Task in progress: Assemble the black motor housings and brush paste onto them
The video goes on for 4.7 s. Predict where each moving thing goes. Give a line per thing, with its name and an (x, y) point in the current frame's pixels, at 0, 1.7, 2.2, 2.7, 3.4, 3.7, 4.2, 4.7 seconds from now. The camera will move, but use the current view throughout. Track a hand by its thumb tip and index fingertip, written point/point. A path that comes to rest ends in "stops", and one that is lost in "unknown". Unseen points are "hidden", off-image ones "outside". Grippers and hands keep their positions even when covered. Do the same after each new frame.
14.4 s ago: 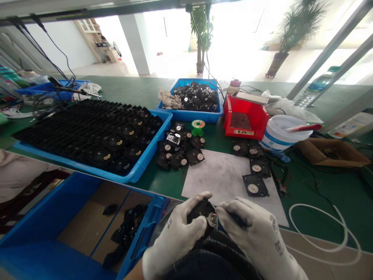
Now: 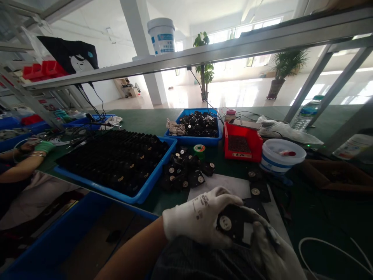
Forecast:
black motor housing: (234, 225) hidden hidden (216, 224) (215, 242) (214, 244) (212, 238) (210, 243)
small blue air nozzle: hidden hidden hidden hidden (237, 244) (236, 245) (243, 237) (232, 247)

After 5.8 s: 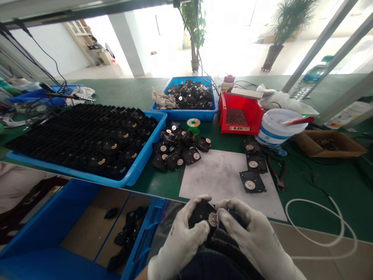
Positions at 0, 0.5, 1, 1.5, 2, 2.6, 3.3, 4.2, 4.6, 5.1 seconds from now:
small blue air nozzle: (232, 217) (232, 217) (230, 216) (229, 219) (227, 211) (230, 213) (227, 221) (226, 222) (227, 220) (231, 213)
left hand: (207, 225)/(209, 200) (207, 226)/(208, 201) (207, 226)/(208, 202) (205, 224)/(207, 200) (202, 222)/(206, 197) (203, 223)/(207, 198) (204, 220)/(206, 193) (205, 224)/(207, 197) (204, 224)/(207, 197) (209, 217)/(210, 194)
right hand: (218, 209)/(216, 214) (217, 211)/(216, 216) (217, 211)/(216, 217) (215, 208)/(215, 216) (214, 205)/(214, 212) (213, 207)/(216, 214) (225, 206)/(227, 223) (222, 208)/(223, 221) (222, 205)/(227, 223) (221, 200)/(226, 217)

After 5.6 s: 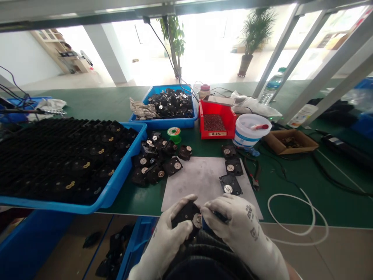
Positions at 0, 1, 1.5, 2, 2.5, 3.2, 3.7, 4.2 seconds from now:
black motor housing: (189, 217) (192, 213) (188, 226) (189, 221) (188, 218) (185, 215) (182, 204) (177, 194)
small black cover with silver disc: hidden hidden hidden hidden hidden hidden (195, 166) (199, 156)
right hand: (204, 205)/(207, 220) (183, 227)/(202, 210) (189, 223)/(205, 224) (193, 230)/(202, 227) (191, 224)/(203, 228) (188, 214)/(201, 219) (195, 163)/(202, 168) (185, 184)/(180, 191)

